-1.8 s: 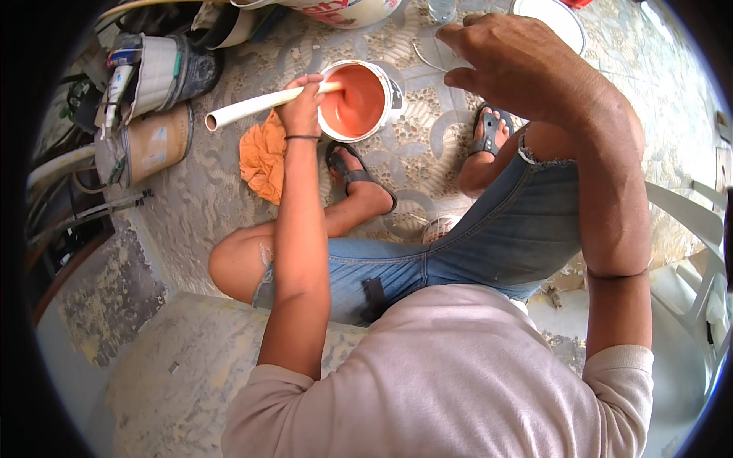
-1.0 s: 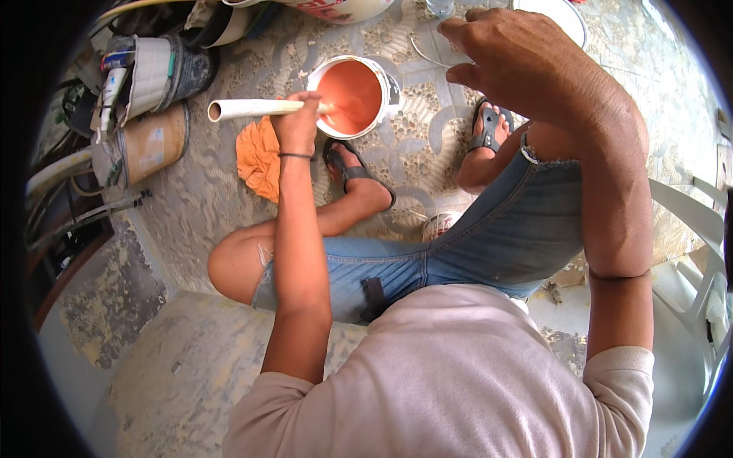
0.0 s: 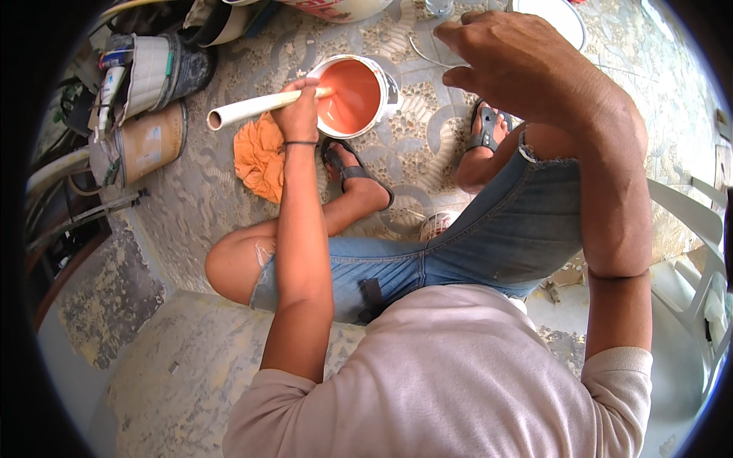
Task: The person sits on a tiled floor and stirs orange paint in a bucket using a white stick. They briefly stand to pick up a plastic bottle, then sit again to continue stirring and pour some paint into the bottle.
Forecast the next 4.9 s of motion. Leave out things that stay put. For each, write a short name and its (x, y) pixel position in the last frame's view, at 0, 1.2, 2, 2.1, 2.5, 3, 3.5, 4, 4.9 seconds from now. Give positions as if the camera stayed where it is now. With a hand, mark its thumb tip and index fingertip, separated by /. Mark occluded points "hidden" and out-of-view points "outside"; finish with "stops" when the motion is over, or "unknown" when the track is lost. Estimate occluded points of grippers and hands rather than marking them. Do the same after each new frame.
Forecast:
white plastic stirring pipe: (273, 102) (296, 108) (276, 91) (289, 83) (284, 84) (286, 85) (278, 83) (270, 88) (272, 108)
left hand: (313, 87)/(314, 80) (350, 100)/(354, 94) (315, 77)/(318, 74) (345, 76)/(351, 72) (328, 73)/(331, 68) (332, 76)/(336, 69) (324, 70)/(325, 63) (314, 77)/(315, 71) (314, 97)/(316, 92)

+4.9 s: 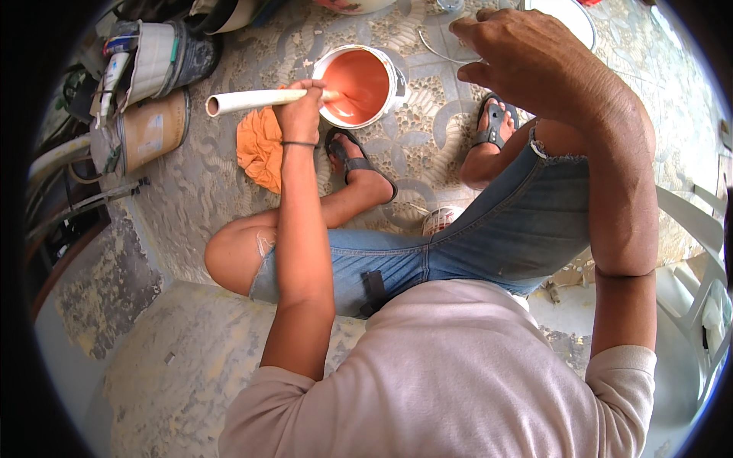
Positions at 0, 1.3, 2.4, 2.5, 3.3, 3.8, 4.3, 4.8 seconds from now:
white plastic stirring pipe: (276, 97) (303, 86) (277, 101) (276, 99) (324, 60) (391, 23) (355, 41) (366, 41)
left hand: (319, 87)/(321, 83) (353, 85)/(357, 80) (332, 92)/(335, 87) (326, 85)/(328, 79) (369, 64)/(364, 60) (382, 67)/(374, 56) (145, 71)/(146, 68) (200, 75)/(205, 71)
right hand: (468, 65)/(466, 35) (473, 68)/(482, 43) (475, 68)/(484, 45) (475, 67)/(489, 48) (414, 119)/(424, 93) (380, 62)/(377, 52) (354, 77)/(352, 71) (359, 66)/(358, 61)

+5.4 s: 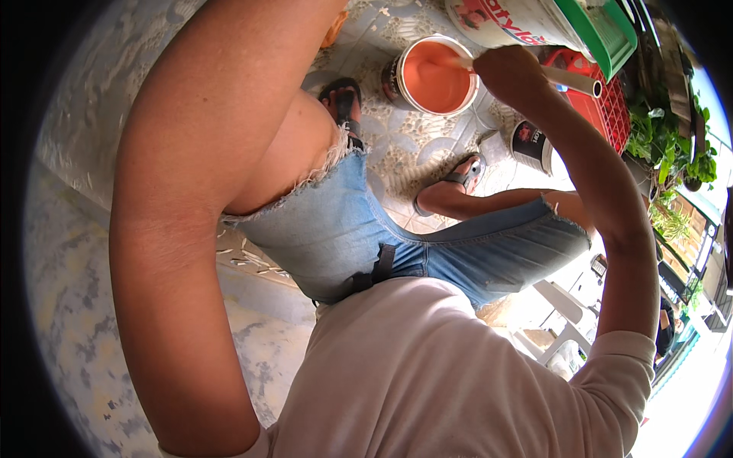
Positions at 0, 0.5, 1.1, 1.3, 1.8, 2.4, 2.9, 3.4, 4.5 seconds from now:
white plastic stirring pipe: (518, 71) (520, 80) (515, 62) (514, 81) (517, 70) (512, 104) (523, 103) (514, 104) (523, 93)
right hand: (486, 74)/(486, 72) (488, 82)/(488, 81) (484, 66)/(484, 63) (481, 78)/(483, 77) (485, 71)/(485, 68) (494, 97)/(484, 89) (497, 102)/(494, 99) (486, 99)/(484, 95) (490, 91)/(488, 86)

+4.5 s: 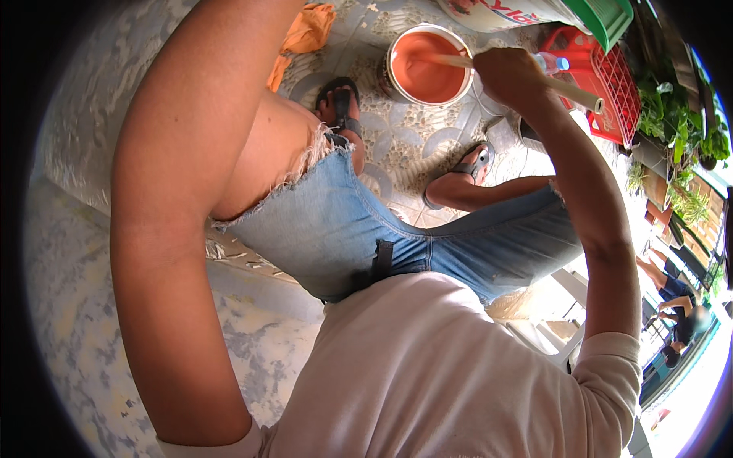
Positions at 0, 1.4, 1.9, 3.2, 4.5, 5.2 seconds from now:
white plastic stirring pipe: (519, 73) (543, 71) (577, 62) (583, 54) (505, 62) (510, 72)
right hand: (483, 75)/(482, 71) (556, 73)/(544, 61) (639, 83)/(625, 65) (651, 82)/(634, 62) (478, 63)/(474, 59) (483, 69)/(476, 63)

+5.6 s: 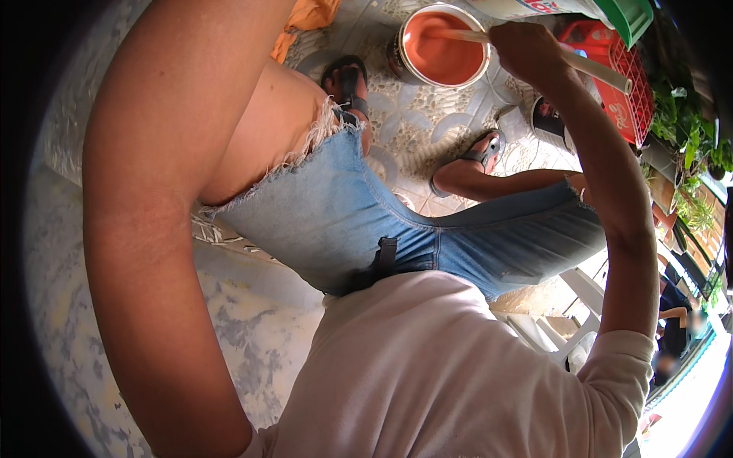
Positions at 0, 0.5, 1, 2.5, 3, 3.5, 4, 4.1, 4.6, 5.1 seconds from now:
white plastic stirring pipe: (533, 48) (530, 60) (538, 52) (521, 36) (528, 27) (535, 38) (548, 68) (536, 77) (535, 81) (533, 74)
right hand: (503, 46)/(499, 42) (499, 52)/(497, 50) (500, 49)/(498, 44) (484, 38)/(484, 34) (488, 33)/(489, 30) (494, 36)/(496, 33) (513, 59)/(511, 56) (505, 66)/(500, 62) (512, 74)/(507, 73) (513, 70)/(509, 68)

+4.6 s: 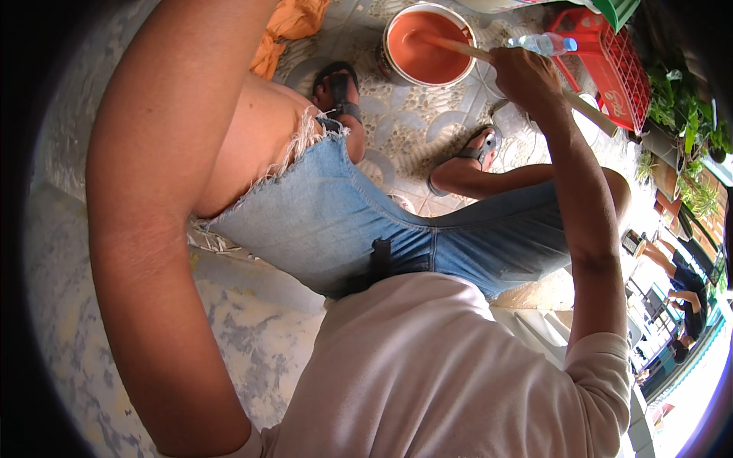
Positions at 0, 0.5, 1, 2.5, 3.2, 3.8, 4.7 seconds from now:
white plastic stirring pipe: (525, 73) (522, 66) (523, 64) (527, 38) (522, 33) (518, 55) (518, 42)
right hand: (500, 68)/(495, 67) (501, 63)/(497, 62) (494, 61)/(492, 59) (484, 41)/(486, 38) (484, 35)/(483, 31) (482, 46)/(483, 43) (486, 39)/(485, 35)

